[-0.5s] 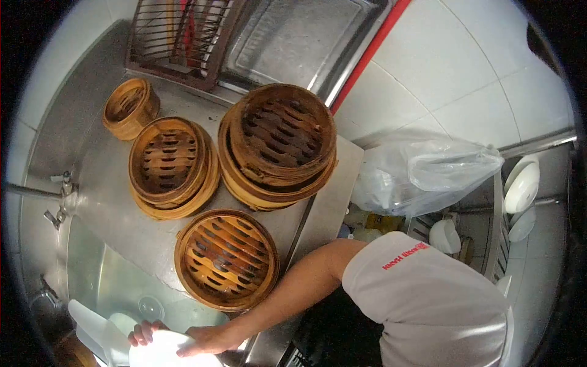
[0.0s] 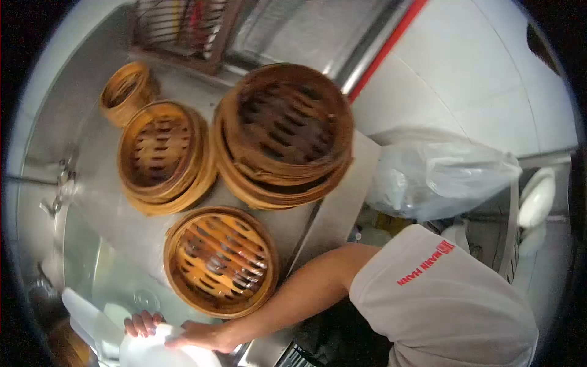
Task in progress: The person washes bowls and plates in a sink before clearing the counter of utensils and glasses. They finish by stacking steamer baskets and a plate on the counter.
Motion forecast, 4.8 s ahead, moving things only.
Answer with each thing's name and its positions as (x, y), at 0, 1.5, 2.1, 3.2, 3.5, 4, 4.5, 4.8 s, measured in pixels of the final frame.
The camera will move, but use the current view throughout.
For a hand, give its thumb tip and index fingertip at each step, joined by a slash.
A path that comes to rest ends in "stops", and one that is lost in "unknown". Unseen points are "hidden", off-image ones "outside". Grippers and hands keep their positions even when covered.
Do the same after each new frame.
round white plate: (169, 355) outside outside outside outside (143, 344) (148, 359) (154, 365)
left hand: (126, 329)/(137, 336) (127, 355)/(119, 333) (129, 345)/(122, 325) (130, 349)/(120, 334) (128, 341)/(125, 336) (117, 334)/(120, 331) (119, 339)/(127, 340) (120, 342)/(130, 346)
right hand: (170, 343)/(177, 344) (155, 342)/(165, 344) (156, 345)/(167, 342) (156, 356)/(175, 352) (158, 352)/(171, 349) (167, 356)/(173, 326) (164, 357)/(171, 349) (168, 362)/(176, 354)

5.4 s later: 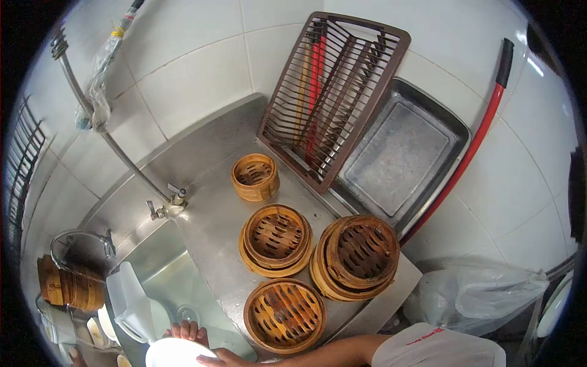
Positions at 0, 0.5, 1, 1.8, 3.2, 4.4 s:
round white plate: (182, 356) (183, 346) (183, 355) outside stops
right hand: (198, 358)/(203, 360) (198, 358)/(200, 356) (199, 362)/(202, 360) (199, 365)/outside (201, 366)/outside (201, 366)/outside

